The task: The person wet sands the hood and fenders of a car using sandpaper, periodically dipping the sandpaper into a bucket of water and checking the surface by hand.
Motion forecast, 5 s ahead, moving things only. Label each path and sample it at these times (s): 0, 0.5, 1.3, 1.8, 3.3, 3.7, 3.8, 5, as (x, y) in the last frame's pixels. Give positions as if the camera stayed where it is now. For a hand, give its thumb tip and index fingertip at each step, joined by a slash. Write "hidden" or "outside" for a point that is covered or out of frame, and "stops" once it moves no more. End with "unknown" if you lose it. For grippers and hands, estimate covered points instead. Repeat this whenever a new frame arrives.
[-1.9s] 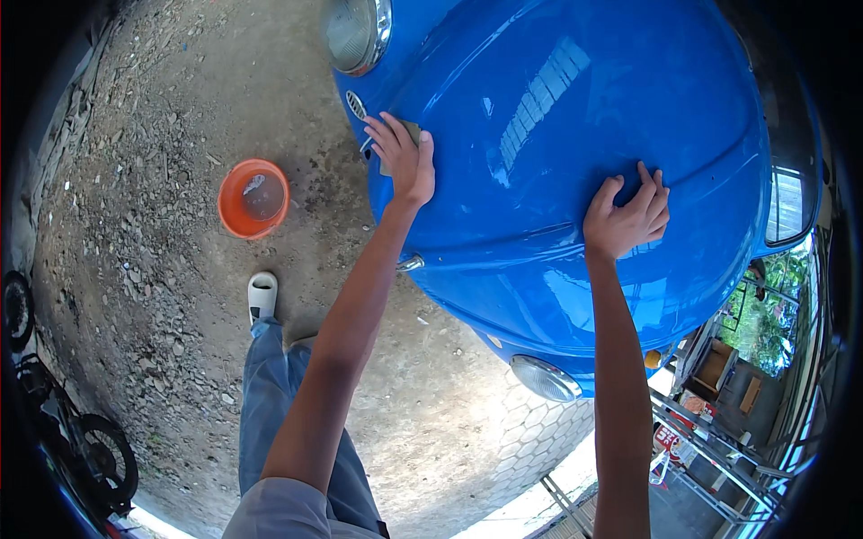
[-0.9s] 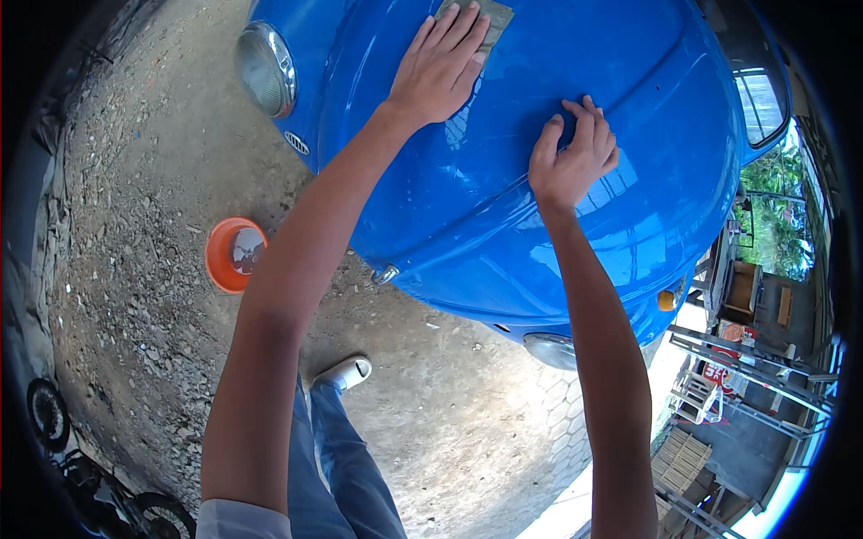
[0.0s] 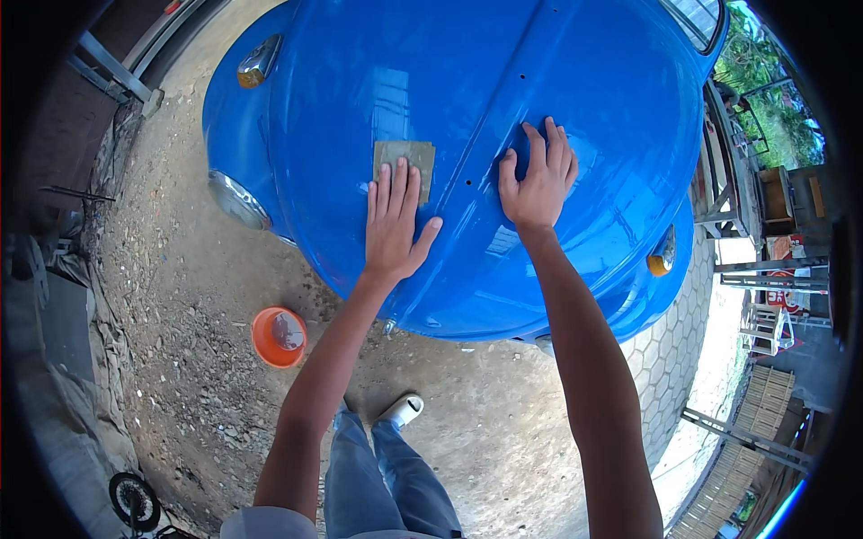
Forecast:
folded grey-green sandpaper sheet: (403, 168) (425, 97) (393, 141) (303, 97) (238, 173) (237, 119) (238, 106) (230, 155)
left hand: (439, 217)/(412, 167) (460, 137)/(438, 87) (418, 178)/(403, 139) (333, 101)/(306, 83) (233, 182)/(240, 172) (252, 122)/(243, 107) (253, 108)/(247, 90) (242, 150)/(234, 145)
right hand: (513, 153)/(530, 126) (503, 156)/(515, 128) (518, 161)/(521, 133) (445, 127)/(457, 93) (404, 97)/(414, 62) (269, 83)/(270, 54) (265, 67)/(272, 46) (283, 69)/(282, 65)

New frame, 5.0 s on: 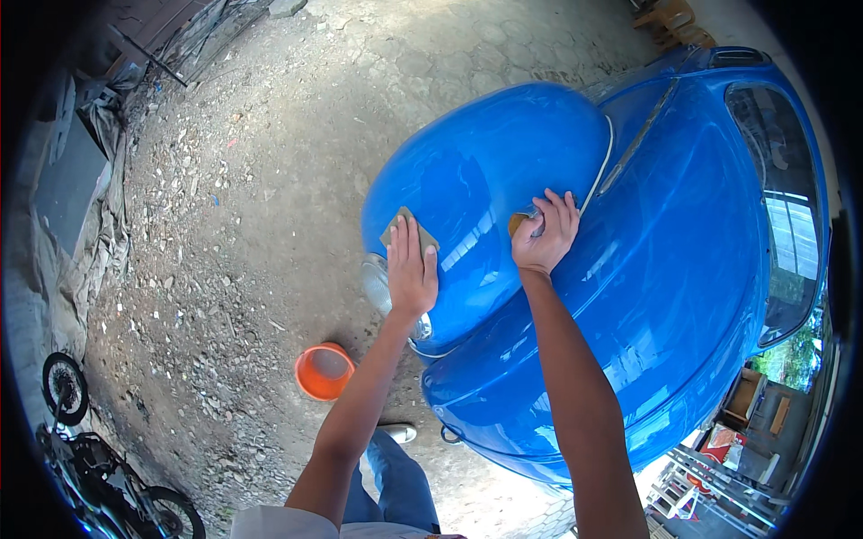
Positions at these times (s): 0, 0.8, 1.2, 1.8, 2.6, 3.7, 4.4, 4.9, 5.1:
folded grey-green sandpaper sheet: (409, 236) (402, 209) (411, 183) hidden hidden (435, 125) (363, 209) (388, 242) (398, 256)
left hand: (432, 249)/(415, 220) (448, 156)/(437, 129) (411, 157)/(394, 140) (404, 137)/(386, 130) (432, 115)/(410, 129) (488, 128)/(466, 101) (395, 184)/(368, 177) (388, 186)/(357, 190) (459, 255)/(411, 220)
right hand: (537, 215)/(534, 200) (535, 214)/(532, 198) (526, 218)/(524, 202) (519, 219)/(518, 204) (516, 224)/(517, 208) (518, 217)/(515, 201) (521, 211)/(519, 194) (524, 217)/(520, 201) (538, 222)/(535, 206)

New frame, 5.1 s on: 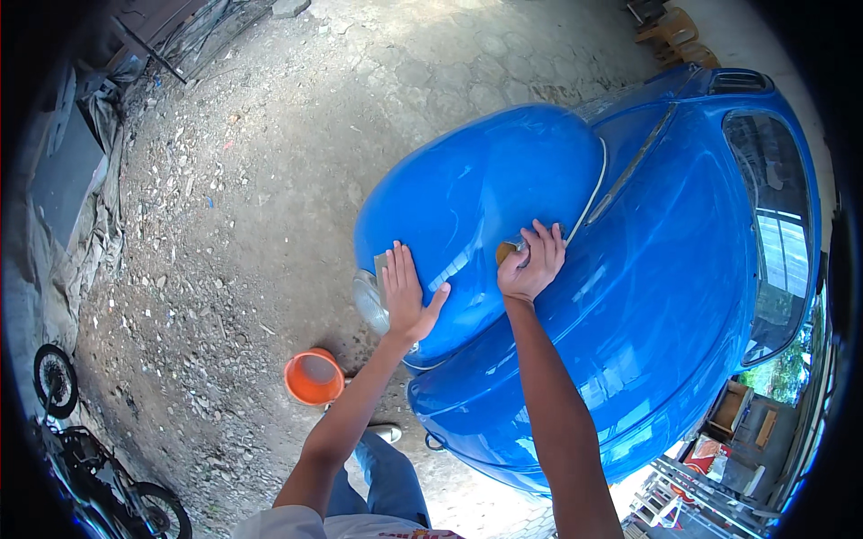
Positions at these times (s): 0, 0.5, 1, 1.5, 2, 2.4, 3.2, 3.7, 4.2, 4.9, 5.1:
folded grey-green sandpaper sheet: (387, 274) (408, 262) (422, 261) (438, 248) (423, 305) (432, 269) (452, 188) (449, 231) (427, 211) (527, 132) (500, 160)
left hand: (445, 275)/(400, 238) (461, 302)/(432, 245) (436, 272)/(412, 229) (447, 266)/(443, 214) (439, 325)/(431, 286) (439, 314)/(406, 287) (468, 214)/(464, 177) (458, 257)/(468, 224) (442, 235)/(441, 199) (527, 149)/(541, 134) (501, 184)/(518, 161)
right hand: (524, 247)/(522, 230) (518, 232)/(518, 219) (567, 304)/(590, 280) (566, 301)/(594, 275) (562, 296)/(592, 271) (565, 294)/(594, 270) (550, 302)/(580, 276) (555, 301)/(583, 273) (495, 219)/(520, 196) (483, 249)/(492, 225) (494, 240)/(513, 218)

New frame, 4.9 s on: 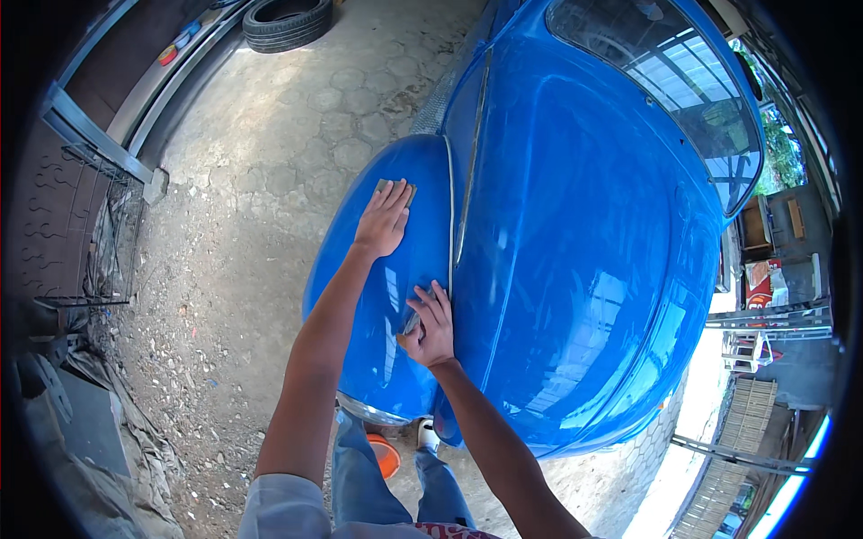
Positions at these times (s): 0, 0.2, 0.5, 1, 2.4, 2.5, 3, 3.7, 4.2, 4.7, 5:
folded grey-green sandpaper sheet: (395, 195) (387, 242) (388, 220) (363, 265) (368, 224) (370, 239) (414, 251) (428, 224) (400, 186) (430, 254) (398, 301)
left hand: (405, 211)/(407, 186) (399, 261)/(401, 232) (401, 237)/(401, 209) (378, 278)/(372, 252) (388, 244)/(382, 218) (386, 253)/(382, 233) (407, 238)/(400, 226) (445, 241)/(449, 214) (415, 197)/(412, 177) (447, 286)/(451, 259) (422, 337)/(420, 297)
right hand: (414, 326)/(410, 303) (420, 312)/(425, 283) (426, 240)/(428, 219) (442, 240)/(441, 221) (433, 241)/(432, 220) (432, 239)/(432, 218) (531, 257)/(545, 238) unknown

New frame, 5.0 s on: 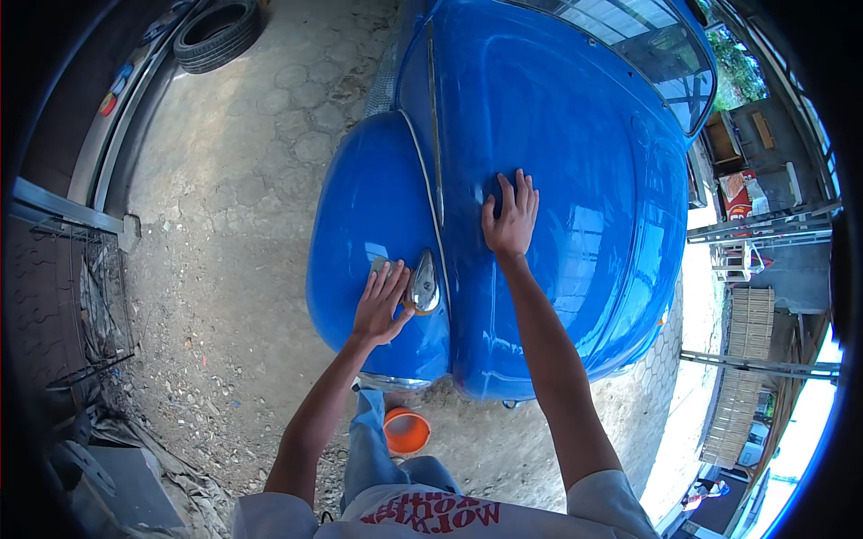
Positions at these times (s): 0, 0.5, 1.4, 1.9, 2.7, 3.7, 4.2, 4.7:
folded grey-green sandpaper sheet: (386, 275) (368, 285) (419, 459) (400, 448) (398, 416) (416, 438) (396, 418) (363, 338)
left hand: (417, 303)/(405, 266) (383, 294)/(385, 280) (407, 468)/(393, 455) (408, 449)/(389, 439) (385, 417)/(387, 414) (417, 446)/(403, 437) (405, 416)/(395, 410) (349, 335)/(344, 335)
right hand: (495, 197)/(505, 174) (490, 195)/(499, 177) (419, 461)/(419, 456) (412, 452)/(413, 450) (401, 419)/(404, 418) (426, 438)/(423, 432) (419, 409)/(413, 405) (383, 299)/(374, 283)

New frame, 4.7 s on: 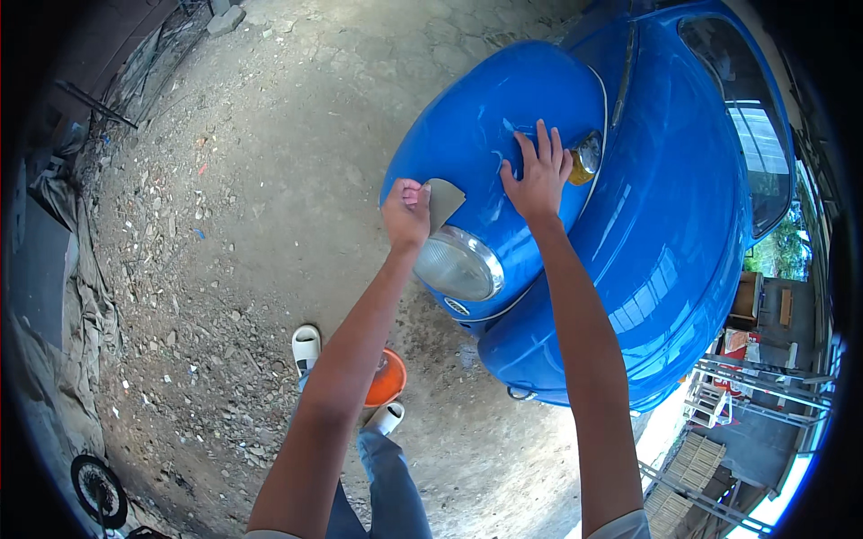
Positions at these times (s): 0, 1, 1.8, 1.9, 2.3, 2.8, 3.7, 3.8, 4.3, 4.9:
folded grey-green sandpaper sheet: (441, 202) (447, 127) (500, 76) (487, 94) (437, 166) (487, 97) (506, 125) (472, 176) (506, 156) (500, 207)
left hand: (429, 188)/(420, 186) (468, 136)/(436, 108) (501, 64)/(490, 56) (503, 61)/(485, 51) (453, 182)/(449, 151) (503, 99)/(491, 71) (520, 146)/(517, 110) (485, 199)/(487, 160) (518, 180)/(527, 145) (417, 176)/(425, 156)
right hand: (505, 165)/(510, 141) (509, 193)/(524, 163) (499, 192)/(512, 164) (491, 186)/(504, 157) (496, 188)/(507, 160) (504, 189)/(512, 166) (551, 191)/(577, 171) (551, 189)/(573, 171) (555, 179)/(578, 161) (474, 214)/(498, 188)

